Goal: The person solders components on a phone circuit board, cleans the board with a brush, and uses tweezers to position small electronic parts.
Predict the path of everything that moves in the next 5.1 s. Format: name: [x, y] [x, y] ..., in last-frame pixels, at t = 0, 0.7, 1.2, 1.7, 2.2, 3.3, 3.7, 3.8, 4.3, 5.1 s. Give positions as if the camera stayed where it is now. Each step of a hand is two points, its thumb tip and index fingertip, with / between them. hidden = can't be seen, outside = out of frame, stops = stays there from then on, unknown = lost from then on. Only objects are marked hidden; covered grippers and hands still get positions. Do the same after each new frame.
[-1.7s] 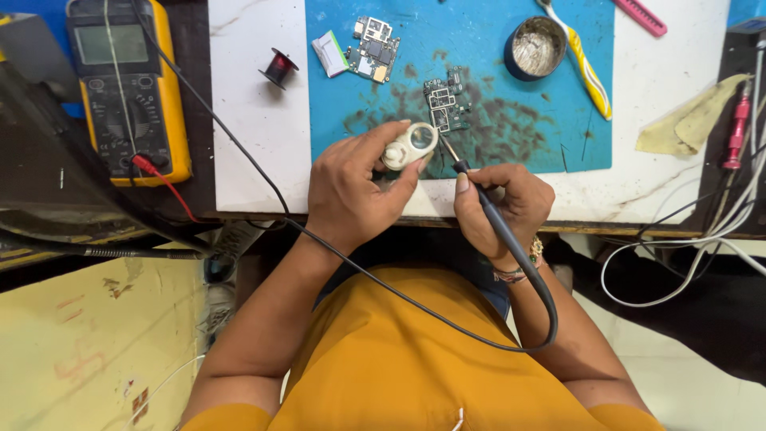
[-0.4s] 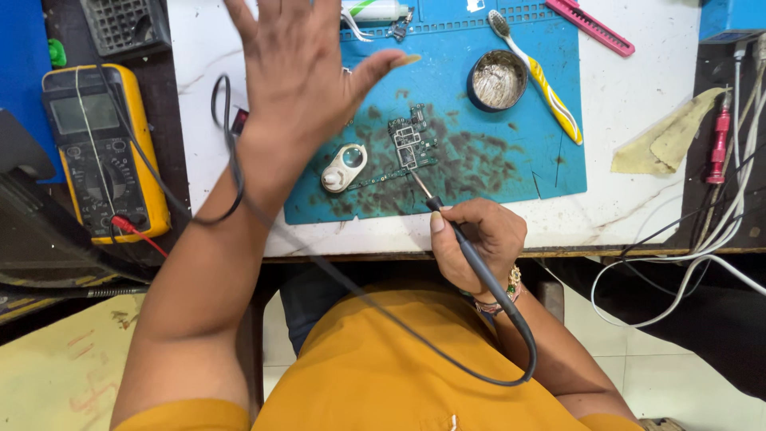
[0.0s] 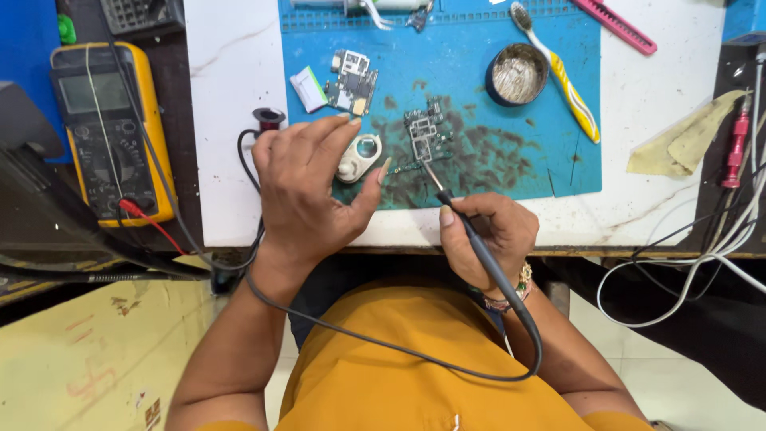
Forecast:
soldering iron: [474, 242] [483, 228] [478, 236] [476, 238] stops
white magnifier loupe: [359, 157] [351, 164] [353, 163] [379, 182] [386, 187] [388, 194] stops
left hand: [379, 170]/[356, 121] [371, 176]/[345, 139] [372, 174]/[349, 141] [391, 196]/[377, 160] [396, 199]/[383, 164] stops

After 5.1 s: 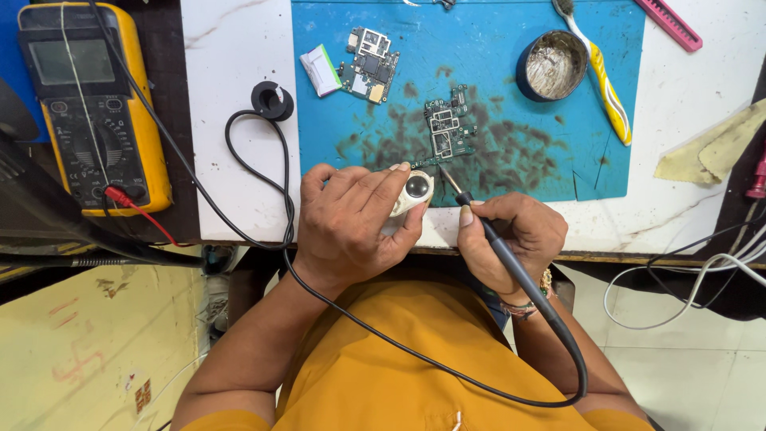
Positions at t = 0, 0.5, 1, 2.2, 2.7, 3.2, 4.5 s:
soldering iron: [497, 243] [496, 243] [534, 260] hidden hidden hidden hidden
white magnifier loupe: [410, 193] [411, 191] [382, 118] [372, 114] stops
yellow and white toothbrush: [597, 65] [597, 65] [597, 65] [597, 65] [597, 65] [597, 65] [497, 155]
left hand: [418, 202]/[405, 165] [419, 202]/[406, 165] [394, 161]/[371, 107] unknown
right hand: [468, 211]/[479, 210] [468, 210]/[481, 209] [502, 219]/[511, 217] [482, 231]/[519, 217] [476, 232]/[505, 224] [517, 217]/[540, 199] [498, 164]/[515, 137]

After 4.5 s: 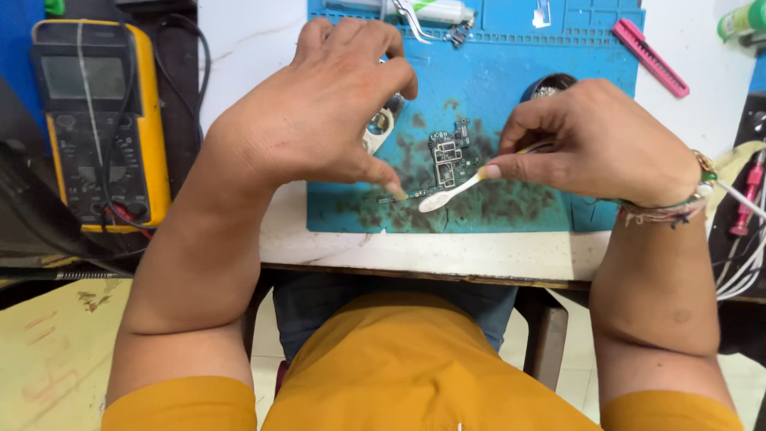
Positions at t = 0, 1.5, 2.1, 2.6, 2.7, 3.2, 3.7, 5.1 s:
yellow and white toothbrush: [491, 172] [494, 167] [476, 172] [509, 155] [505, 157] [513, 157] [510, 162] [494, 162]
left hand: [392, 188]/[404, 101] [397, 199]/[432, 103] [393, 202]/[463, 120] [392, 206]/[464, 124] [391, 206]/[463, 124] [390, 208]/[462, 127] [388, 205]/[460, 128] [415, 191]/[450, 129]
right hand: [492, 175]/[507, 153] [491, 167]/[518, 147] [484, 167]/[509, 146] [510, 156]/[540, 139] [511, 156]/[543, 140] [510, 159]/[547, 141] [511, 163]/[548, 145] [490, 164]/[528, 150]

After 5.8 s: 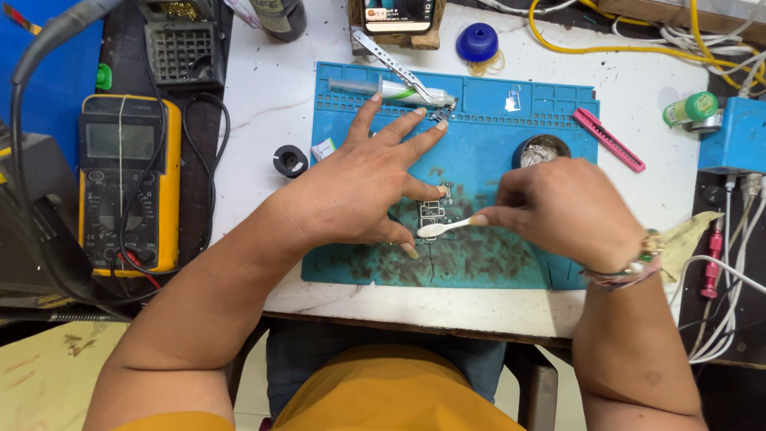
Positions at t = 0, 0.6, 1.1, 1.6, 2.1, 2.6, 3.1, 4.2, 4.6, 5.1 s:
yellow and white toothbrush: [481, 219] [475, 219] [479, 215] [483, 214] [489, 214] [496, 211] [491, 216] [490, 217] [475, 222] [476, 222]

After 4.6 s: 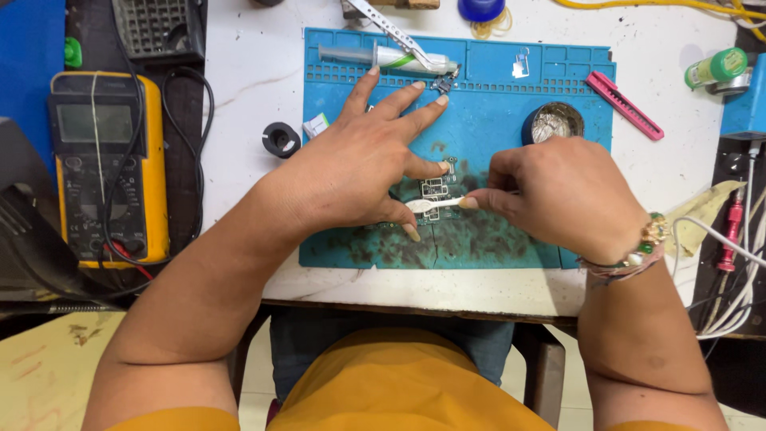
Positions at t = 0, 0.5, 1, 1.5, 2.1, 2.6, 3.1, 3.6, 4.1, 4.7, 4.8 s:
yellow and white toothbrush: [474, 200] [475, 199] [478, 198] [497, 170] [475, 189] [468, 204] [472, 205] [475, 206] [480, 199] [513, 176] [568, 88]
right hand: [474, 203]/[511, 190] [476, 202]/[511, 187] [473, 206]/[509, 191] [504, 174]/[506, 161] [464, 206]/[479, 186] [459, 212]/[487, 193] [462, 211]/[498, 192] [464, 211]/[503, 193] [466, 206]/[502, 189] [517, 170]/[548, 161] [574, 100]/[595, 93]

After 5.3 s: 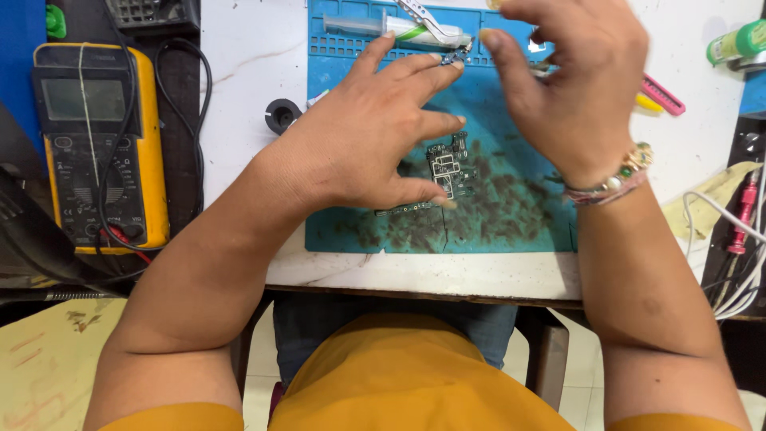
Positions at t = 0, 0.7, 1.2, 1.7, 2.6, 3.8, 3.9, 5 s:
perforated metal tweezers: [423, 16] [515, 22] [553, 22] [541, 30] [535, 36] [530, 39] [531, 40] [515, 135]
flux syringe with green and white label: [397, 29] [397, 29] [411, 29] [412, 33] [409, 34] [407, 37] [409, 38] [420, 36]
left hand: [444, 200]/[455, 124] [405, 64]/[397, 17] [388, 39]/[402, 16] [379, 49]/[397, 33] [375, 49]/[389, 44] [376, 53]/[386, 46] [376, 54]/[385, 49] [422, 196]/[442, 136]
right hand: [509, 48]/[515, 31] [539, 2]/[533, 7] [541, 17]/[540, 28] [548, 12]/[541, 21] [545, 25]/[538, 34] [542, 21]/[536, 30] [541, 24]/[537, 29] [500, 145]/[504, 142]

